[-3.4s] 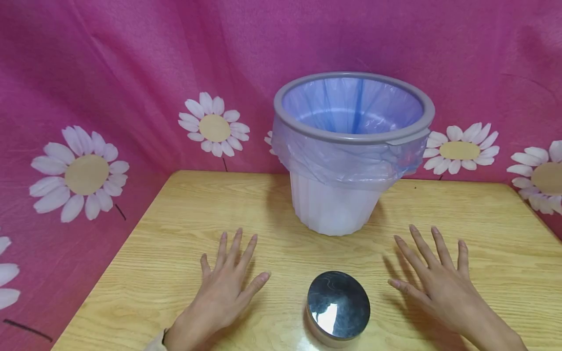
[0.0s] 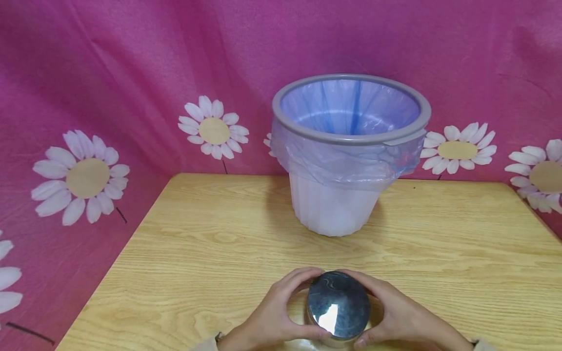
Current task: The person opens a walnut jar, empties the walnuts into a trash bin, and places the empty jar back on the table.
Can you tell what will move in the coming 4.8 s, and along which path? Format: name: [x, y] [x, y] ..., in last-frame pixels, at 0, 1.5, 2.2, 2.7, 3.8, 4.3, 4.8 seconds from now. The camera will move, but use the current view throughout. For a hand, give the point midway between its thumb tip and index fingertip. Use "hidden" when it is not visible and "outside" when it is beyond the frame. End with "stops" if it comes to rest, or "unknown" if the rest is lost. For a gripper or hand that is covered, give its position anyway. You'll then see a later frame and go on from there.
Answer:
clear walnut jar with black lid: [338, 307] [339, 309] [346, 297] stops
left hand: [327, 295] [331, 299] [337, 290] [342, 288] stops

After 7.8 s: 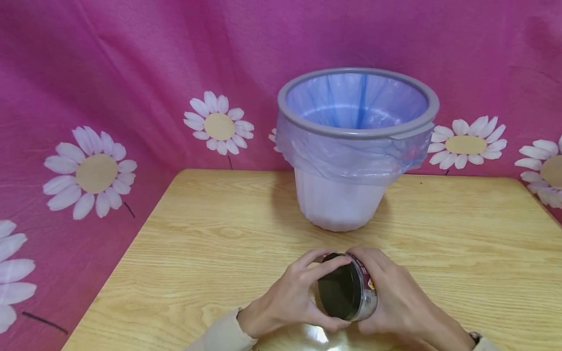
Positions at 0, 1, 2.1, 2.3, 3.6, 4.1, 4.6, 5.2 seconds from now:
left hand: [349, 287] [348, 287] [357, 279] [354, 271] [356, 267] [350, 285] stops

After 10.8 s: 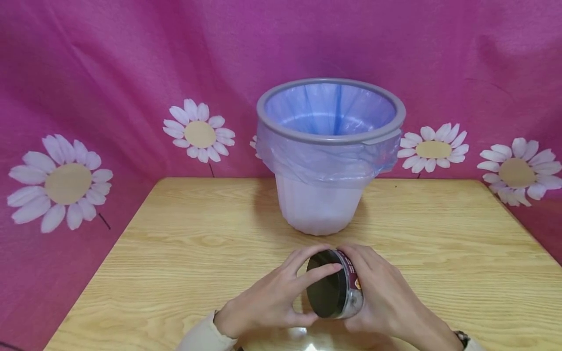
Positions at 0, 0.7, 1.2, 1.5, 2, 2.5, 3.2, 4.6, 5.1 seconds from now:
left hand: [331, 285] [333, 290] [334, 291] [337, 296] [335, 293] [334, 291] stops

